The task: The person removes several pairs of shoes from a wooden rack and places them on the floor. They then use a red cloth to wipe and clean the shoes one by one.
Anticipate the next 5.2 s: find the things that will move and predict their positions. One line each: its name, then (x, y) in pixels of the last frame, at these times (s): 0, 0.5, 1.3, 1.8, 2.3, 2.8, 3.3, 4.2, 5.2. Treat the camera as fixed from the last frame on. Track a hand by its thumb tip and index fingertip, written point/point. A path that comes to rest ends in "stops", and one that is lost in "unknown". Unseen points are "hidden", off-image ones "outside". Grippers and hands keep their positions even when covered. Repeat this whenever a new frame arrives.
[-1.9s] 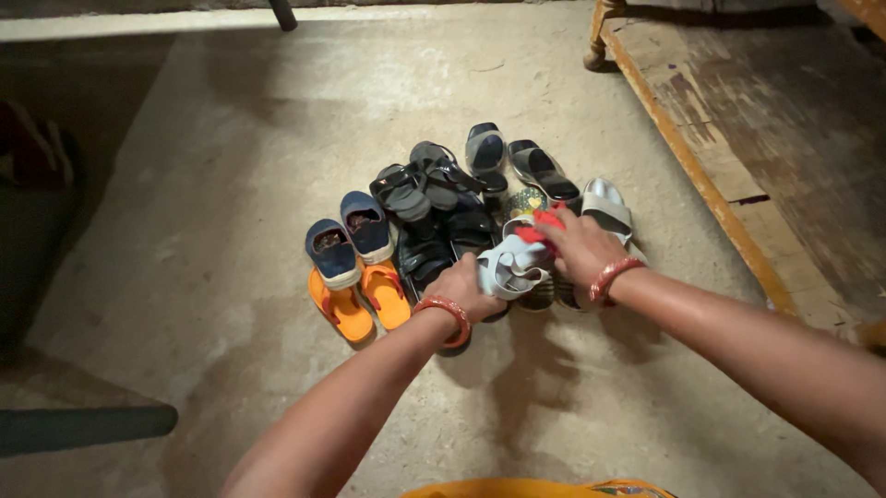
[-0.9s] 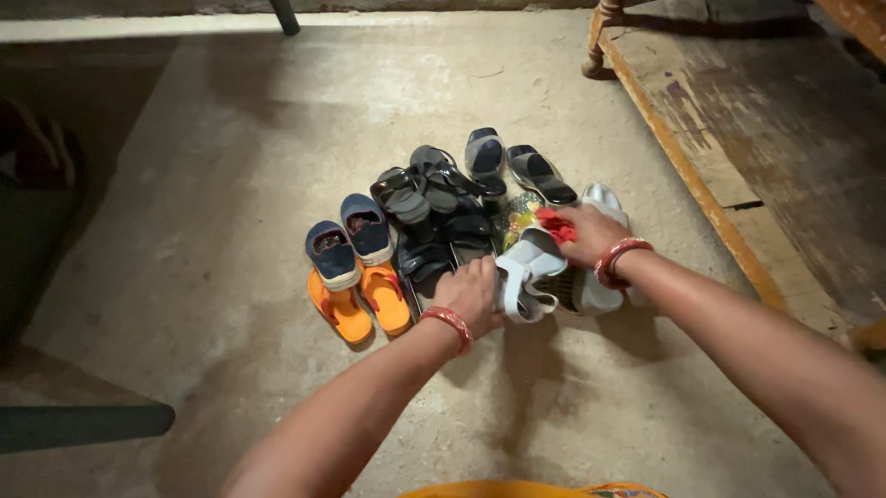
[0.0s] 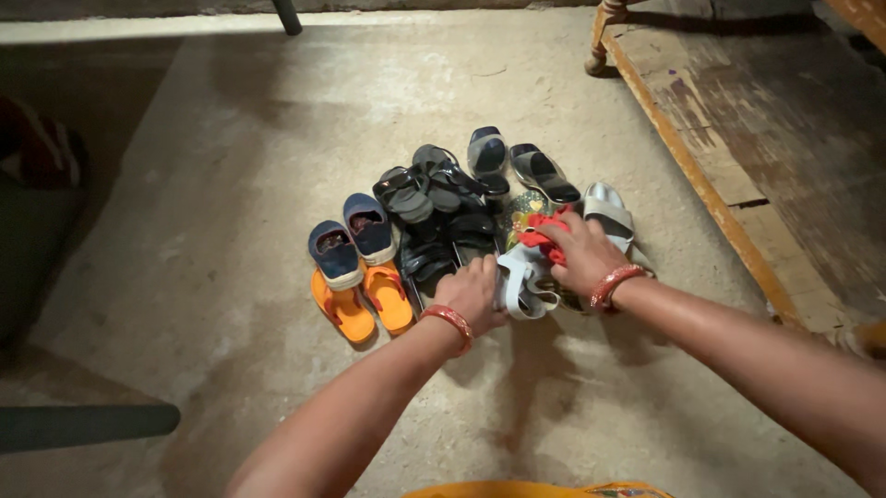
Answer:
red cloth: (544, 237) (565, 237) (524, 235) (514, 242) (508, 244) (499, 236) (509, 238) (505, 238) (515, 246)
light grey platform sandal: (523, 278) (516, 263) (500, 265) (496, 265) (493, 265) (482, 256) (491, 261) (489, 268) (497, 260)
black strappy sandal: (404, 195) (404, 195) (404, 195) (404, 195) (404, 195) (404, 191) (416, 181) (386, 197) (404, 201)
left hand: (507, 321)/(489, 260) (502, 302)/(480, 247) (498, 270)/(484, 266) (494, 268)/(478, 266) (467, 269)/(430, 257) (437, 240)/(438, 207) (452, 269)/(460, 259) (454, 258)/(461, 246) (489, 264)/(480, 260)
right hand: (559, 263)/(546, 223) (556, 260)/(558, 220) (532, 270)/(515, 222) (520, 270)/(510, 218) (516, 271)/(500, 223) (511, 267)/(491, 224) (522, 277)/(499, 232) (518, 267)/(496, 224) (523, 271)/(518, 240)

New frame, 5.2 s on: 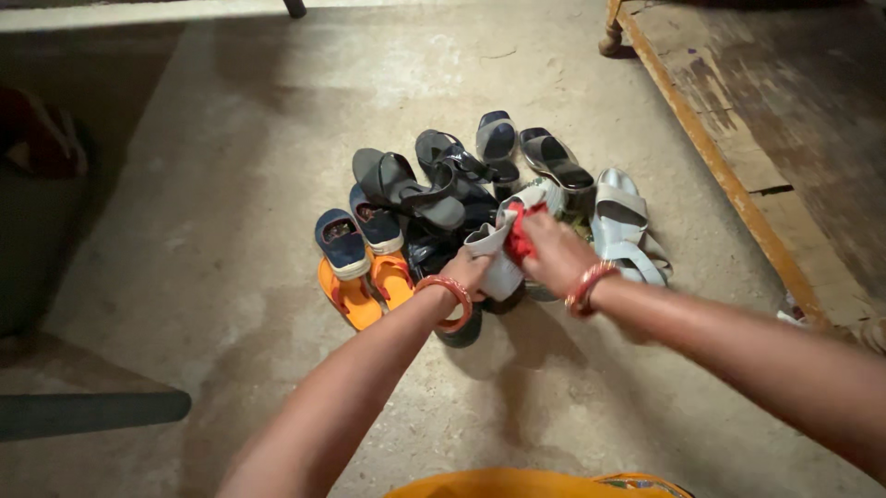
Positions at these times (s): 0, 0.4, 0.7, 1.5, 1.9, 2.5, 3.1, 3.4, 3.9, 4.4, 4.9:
red cloth: (522, 232) (533, 238) (522, 239) (517, 237) (540, 211) (508, 245) (517, 218) (481, 262) (501, 226) (500, 231) (493, 244)
light grey platform sandal: (504, 246) (508, 243) (497, 241) (533, 246) (533, 248) (511, 259) (513, 262) (523, 243) (508, 263) (509, 262) (513, 258)
left hand: (496, 251)/(487, 247) (506, 259)/(487, 257) (493, 252)/(487, 252) (532, 304)/(507, 255) (530, 284)/(513, 225) (499, 297)/(482, 244) (513, 305)/(485, 257) (512, 304)/(500, 265) (513, 301)/(482, 247) (513, 303)/(487, 250) (513, 301)/(488, 251)
right hand: (530, 258)/(525, 227) (536, 252)/(536, 221) (534, 259)/(532, 225) (546, 249)/(508, 227) (544, 233)/(526, 218) (532, 261)/(499, 236) (523, 237)/(515, 215) (501, 281)/(477, 250) (505, 224)/(493, 211) (512, 253)/(513, 237) (509, 252)/(496, 246)

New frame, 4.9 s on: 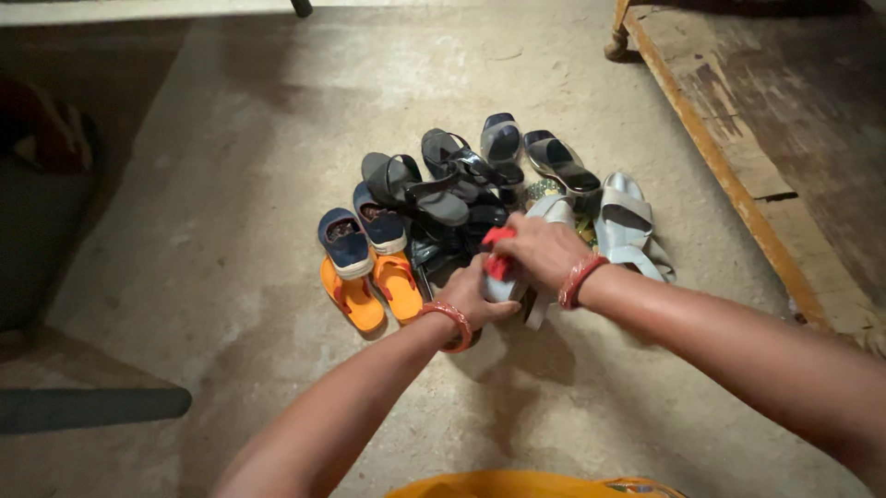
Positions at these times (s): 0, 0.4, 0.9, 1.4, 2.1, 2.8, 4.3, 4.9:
red cloth: (498, 252) (510, 234) (584, 195) (549, 177) (529, 160) (552, 199) (553, 182) (591, 169)
light grey platform sandal: (518, 266) (517, 266) (534, 240) (522, 214) (525, 219) (536, 247) (558, 244) (572, 237)
left hand: (517, 310)/(492, 258) (526, 304)/(493, 265) (536, 265)/(492, 219) (519, 217)/(505, 193) (516, 227)/(501, 175) (534, 245)/(523, 198) (562, 244)/(547, 226) (567, 229)/(553, 211)
right hand: (515, 260)/(501, 254) (526, 240)/(514, 231) (581, 193)/(586, 176) (550, 173)/(542, 147) (542, 175)/(523, 146) (551, 197)/(538, 172) (557, 204)/(549, 172) (605, 153)/(599, 140)

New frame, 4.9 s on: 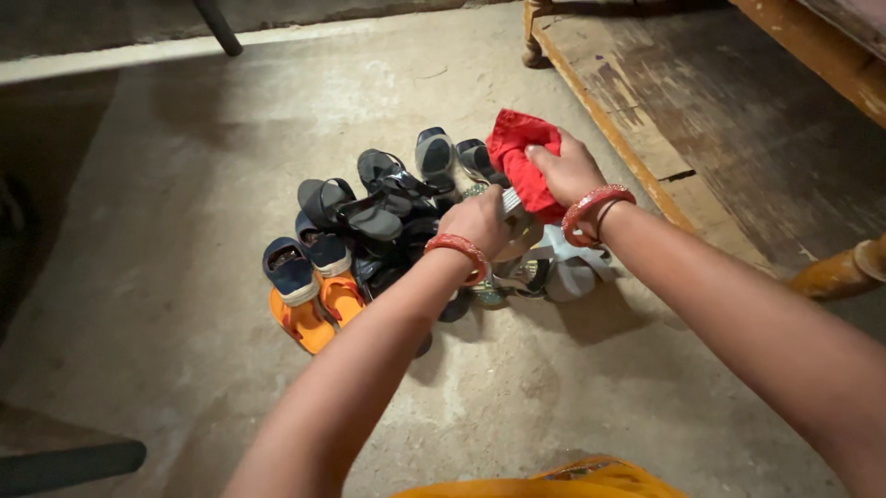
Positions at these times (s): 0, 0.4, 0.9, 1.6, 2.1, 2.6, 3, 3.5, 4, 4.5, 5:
red cloth: (525, 159) (526, 160) (525, 164) (525, 181) (574, 182) (542, 184) (516, 189) (505, 187) (493, 188) (517, 189) (515, 187)
light grey platform sandal: (516, 225) (518, 222) (517, 222) (526, 235) (530, 230) (514, 228) (505, 232) (493, 232) (496, 248) (505, 242) (500, 242)
left hand: (510, 218)/(496, 203) (507, 214)/(494, 203) (508, 224)/(493, 203) (526, 239)/(502, 217) (523, 236)/(506, 213) (508, 233)/(488, 207) (508, 239)/(482, 214) (497, 239)/(473, 211) (499, 227)/(488, 215) (514, 239)/(494, 197) (510, 231)/(488, 201)
right hand: (534, 143)/(529, 132) (550, 149)/(555, 107) (550, 148)/(537, 124) (513, 197)/(528, 160) (546, 180)/(580, 178) (516, 162)/(519, 172) (510, 196)/(501, 151) (498, 183)/(504, 146) (489, 192)/(493, 151) (508, 172)/(500, 160) (510, 169)/(506, 154)

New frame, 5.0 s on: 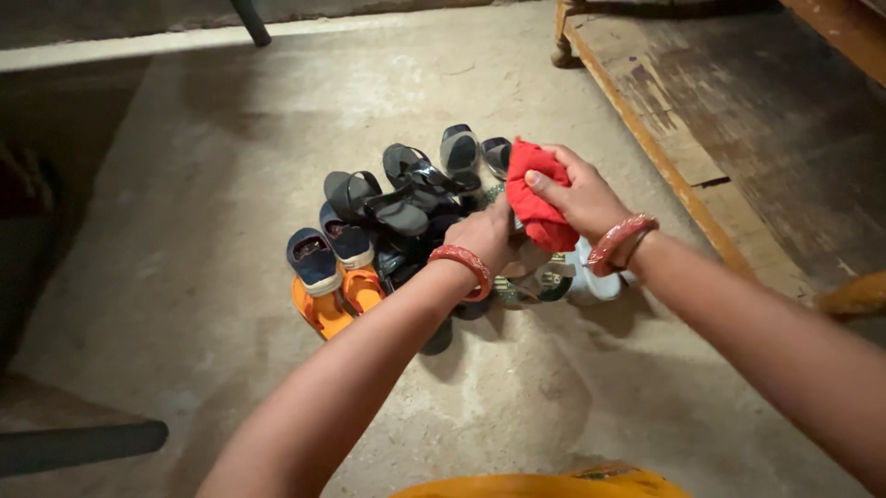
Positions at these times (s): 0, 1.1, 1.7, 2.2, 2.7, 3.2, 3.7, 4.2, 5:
red cloth: (537, 195) (522, 211) (546, 248) (545, 233) (538, 233) (537, 259) (533, 260) (548, 255) (530, 250)
light grey platform sandal: (521, 249) (499, 238) (500, 235) (497, 235) (494, 241) (492, 250) (490, 253) (507, 253) (491, 236)
left hand: (531, 238)/(509, 208) (479, 244)/(465, 218) (478, 235)/(460, 212) (478, 226)/(464, 215) (486, 245)/(497, 188) (497, 272)/(466, 186) (503, 277)/(466, 205) (535, 249)/(497, 205) (512, 211)/(459, 211)
right hand: (533, 177)/(529, 162) (524, 191)/(524, 178) (530, 227)/(532, 216) (533, 209)/(531, 198) (522, 214)/(517, 203) (523, 240)/(521, 222) (516, 246)/(510, 224) (533, 237)/(530, 216) (531, 246)/(533, 218)

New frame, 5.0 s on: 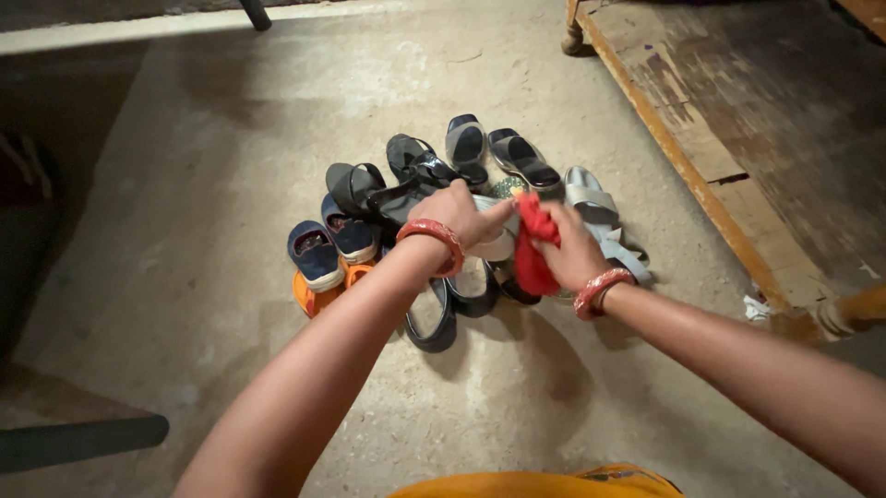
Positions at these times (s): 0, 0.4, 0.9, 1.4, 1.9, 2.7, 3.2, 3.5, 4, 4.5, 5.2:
red cloth: (534, 245) (536, 243) (535, 247) (525, 234) (538, 246) (554, 204) (563, 209) (541, 203) (526, 201) (540, 215) (528, 209)
light grey platform sandal: (494, 231) (492, 234) (490, 236) (487, 236) (495, 239) (526, 243) (528, 239) (519, 244) (514, 246) (510, 242) (508, 242)
left hand: (516, 206)/(460, 205) (512, 212)/(462, 198) (509, 217)/(464, 201) (499, 189)/(461, 206) (508, 195)/(464, 198) (539, 219)/(506, 166) (540, 223)/(520, 195) (529, 230)/(506, 205) (521, 225)/(503, 205) (520, 233)/(491, 221) (519, 238)/(493, 217)
right hand: (535, 241)/(538, 212) (539, 238)/(541, 214) (534, 240)/(535, 208) (522, 226)/(526, 192) (528, 228)/(523, 207) (562, 193)/(556, 157) (561, 204)/(542, 175) (568, 215)/(537, 185) (540, 213)/(515, 190) (539, 204)/(509, 181) (546, 220)/(514, 194)

